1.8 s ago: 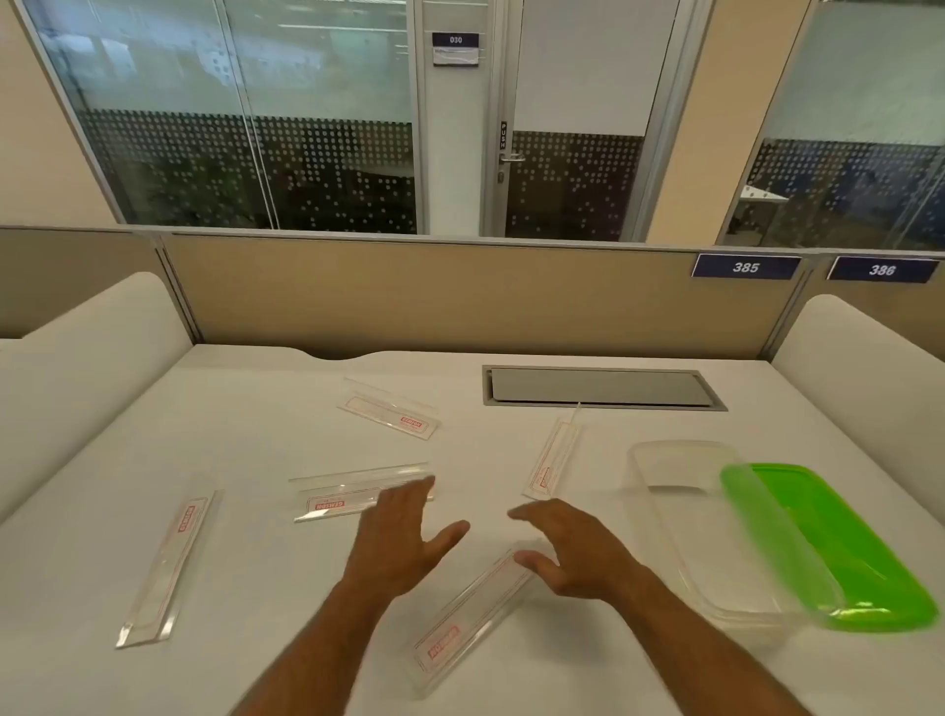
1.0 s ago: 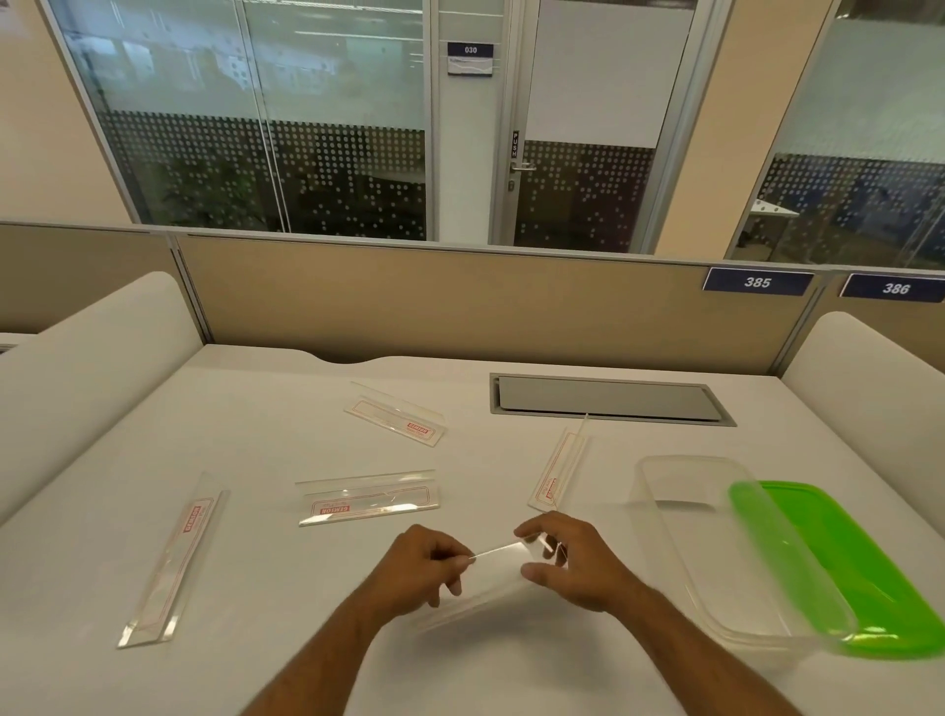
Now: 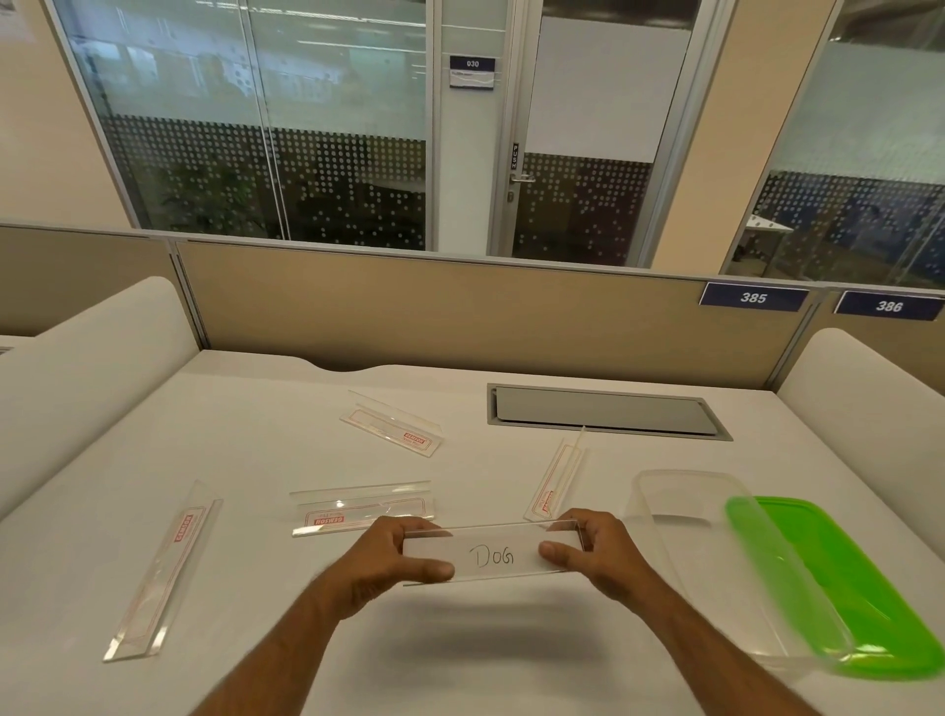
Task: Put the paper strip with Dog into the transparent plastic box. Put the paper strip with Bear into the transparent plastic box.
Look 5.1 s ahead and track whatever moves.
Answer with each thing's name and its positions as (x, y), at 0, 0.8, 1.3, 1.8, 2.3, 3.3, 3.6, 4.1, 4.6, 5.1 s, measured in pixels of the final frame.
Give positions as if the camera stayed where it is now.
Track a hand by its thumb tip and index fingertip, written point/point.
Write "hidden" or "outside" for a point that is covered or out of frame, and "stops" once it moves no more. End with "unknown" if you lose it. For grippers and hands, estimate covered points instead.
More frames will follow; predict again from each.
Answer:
Dog paper strip in clear holder: (490, 552) (558, 540) (721, 510) (720, 576) (723, 579) hidden hidden hidden hidden hidden
Bear paper strip in clear holder: (558, 478) (558, 478) (558, 478) (558, 478) (558, 478) (558, 478) (558, 478) (565, 474) (537, 469) (520, 494)
left hand: (456, 575)/(457, 544) (522, 548)/(502, 490) (526, 591)/(489, 562) (522, 592)/(486, 554) (523, 592)/(487, 555) (570, 491)/(537, 447) (582, 478)/(555, 449) (566, 473)/(556, 464) (518, 446)/(530, 450) (494, 456)/(496, 474)
right hand: (538, 552)/(547, 540) (554, 570)/(553, 518) (694, 521)/(740, 512) (697, 587)/(731, 569) (718, 590)/(737, 568) (578, 465)/(585, 412) (575, 469)/(567, 420) (585, 458)/(566, 445) (564, 457)/(553, 428) (554, 492)/(548, 462)

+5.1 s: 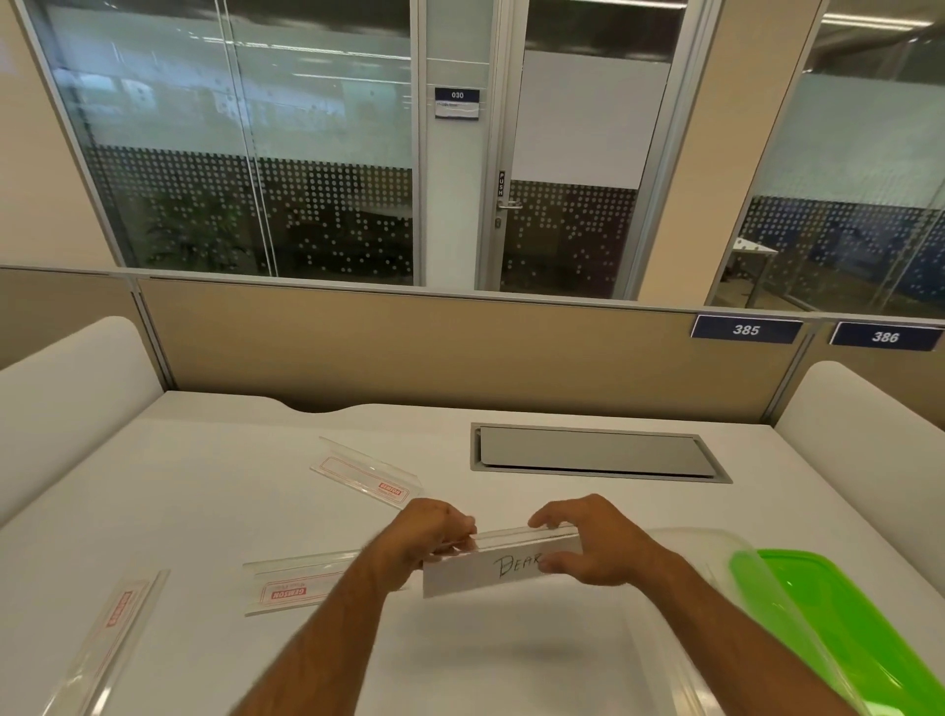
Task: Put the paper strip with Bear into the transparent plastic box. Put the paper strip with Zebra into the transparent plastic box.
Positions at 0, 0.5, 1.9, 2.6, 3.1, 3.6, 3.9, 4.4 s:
Bear paper strip in clear holder: (502, 561) (512, 545) (721, 559) (705, 642) (684, 662) stops
left hand: (471, 519)/(474, 540) (468, 548)/(467, 533) (497, 657)/(452, 579) (496, 664)/(452, 582) (499, 667)/(453, 581) (497, 666)/(452, 582) (484, 637)/(455, 556) (383, 568)/(350, 525)
right hand: (538, 562)/(532, 524) (555, 543)/(555, 546) (720, 585)/(767, 607) (693, 666)/(731, 659) (679, 681)/(715, 674) (672, 665)/(718, 657) (639, 545)/(664, 549) (452, 552)/(474, 485)

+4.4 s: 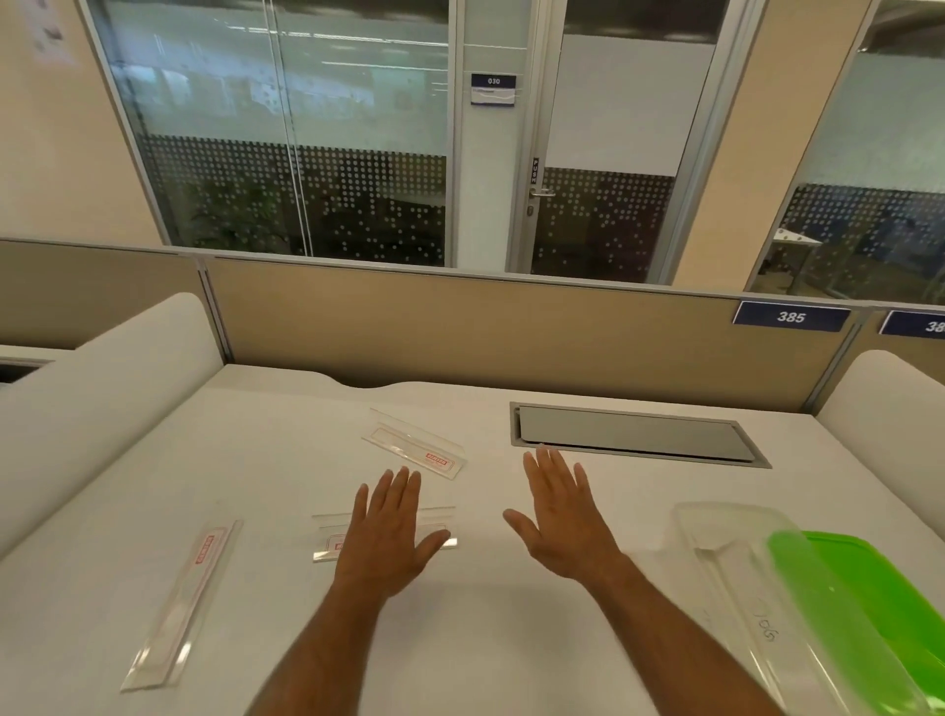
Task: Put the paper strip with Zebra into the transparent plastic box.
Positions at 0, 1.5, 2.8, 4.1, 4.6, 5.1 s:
Zebra paper strip in clear holder: (384, 534) (419, 535) (522, 490) (519, 519) (546, 556) (661, 493)
left hand: (444, 522)/(408, 486) (391, 524)/(392, 526) (531, 515)/(505, 498) (493, 551)/(496, 500) (517, 576)/(525, 517) (516, 561)/(470, 498)
right hand: (510, 509)/(525, 453) (456, 546)/(461, 507) (498, 548)/(492, 507) (560, 533)/(567, 481) (551, 594)/(542, 538) (639, 511)/(676, 484)

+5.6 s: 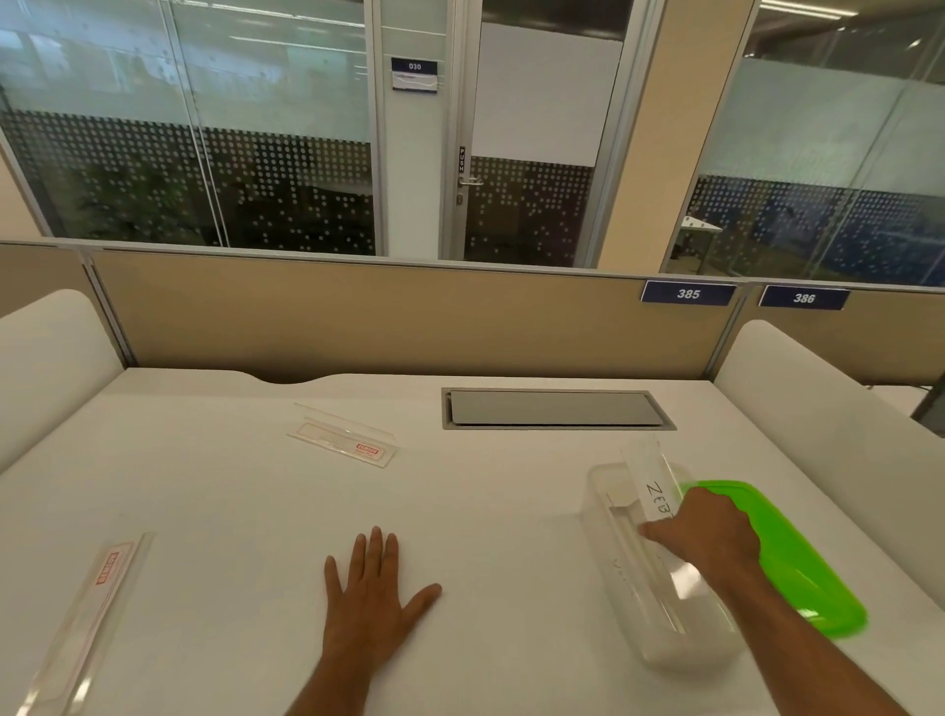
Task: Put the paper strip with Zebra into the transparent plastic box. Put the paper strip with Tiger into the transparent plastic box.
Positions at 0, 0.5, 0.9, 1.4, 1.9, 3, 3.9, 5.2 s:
Zebra paper strip in clear holder: (664, 514) (672, 552) (668, 557) (664, 550) (659, 543) stops
Tiger paper strip in clear holder: (344, 435) (344, 435) (344, 435) (344, 435) (344, 435) (357, 442) (392, 468) (419, 471)
left hand: (433, 581)/(386, 531) (433, 586)/(386, 535) (434, 586)/(387, 539) (416, 570)/(382, 530) (368, 463)/(344, 427) (327, 418)/(330, 417) (333, 400)/(344, 441) (409, 494)/(402, 466)
right hand: (644, 532)/(684, 523) (652, 575)/(689, 558) (655, 582)/(685, 562) (580, 472)/(597, 460) (409, 454)/(424, 418) (396, 430)/(391, 434) (417, 457)/(425, 476) (460, 460)/(469, 441)

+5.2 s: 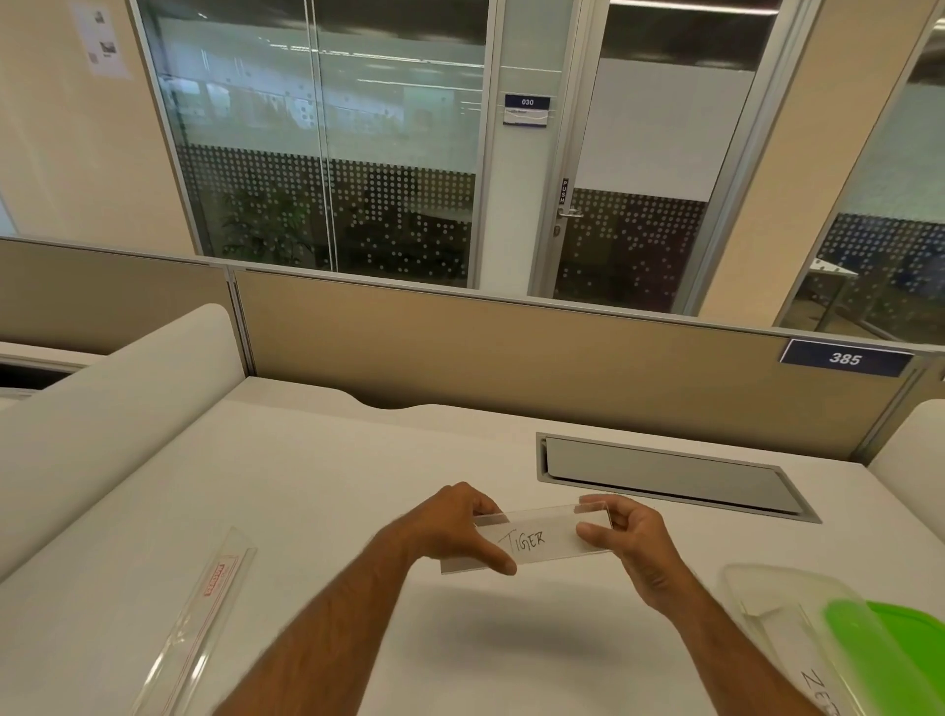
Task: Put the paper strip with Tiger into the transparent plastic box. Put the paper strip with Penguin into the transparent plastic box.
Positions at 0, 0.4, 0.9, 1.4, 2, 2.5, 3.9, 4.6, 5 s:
Tiger paper strip in clear holder: (526, 539) (534, 563) (586, 586) (748, 557) (827, 666) (801, 686) hidden hidden hidden
left hand: (514, 566)/(503, 527) (523, 589)/(513, 545) (568, 594)/(548, 506) (544, 634)/(491, 555) (541, 665)/(491, 581) (538, 664)/(491, 581) (477, 619)/(422, 541) (275, 584)/(219, 535) (220, 592)/(190, 561)
right hand: (578, 538)/(580, 510) (572, 585)/(570, 545) (568, 617)/(579, 563) (709, 560)/(767, 560) (775, 672)/(831, 664) (772, 694)/(803, 678) (523, 623)/(549, 547) (289, 615)/(308, 538) (227, 590)/(219, 541)

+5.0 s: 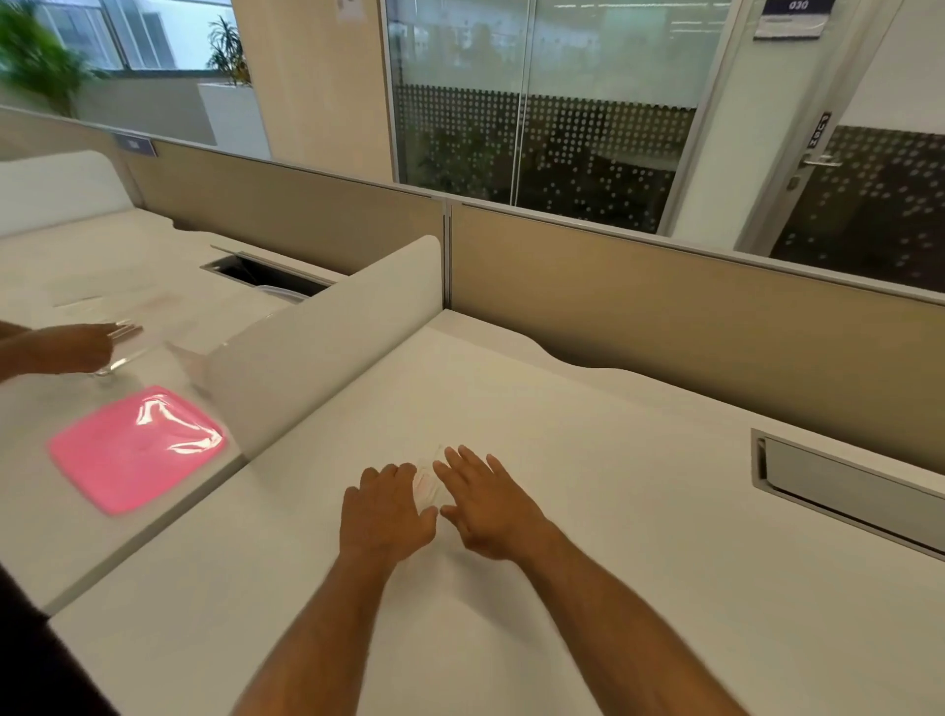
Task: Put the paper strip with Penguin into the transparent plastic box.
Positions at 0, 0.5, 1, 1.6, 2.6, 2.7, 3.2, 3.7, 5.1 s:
Penguin paper strip in clear holder: (413, 509) (413, 527) (461, 545) (554, 564) (751, 609) (764, 617) (826, 666) outside outside
left hand: (437, 501)/(413, 466) (420, 484)/(419, 493) (466, 506)/(468, 513) (542, 503)/(546, 542) (690, 604)/(693, 577) (699, 607)/(703, 583) (771, 639)/(774, 604) (804, 655)/(748, 552) (754, 696)/(689, 625)
right hand: (443, 502)/(437, 456) (442, 512)/(429, 461) (500, 542)/(480, 482) (615, 599)/(615, 546) (827, 680)/(842, 630) (840, 691)/(854, 636) outside/(849, 639) outside outside

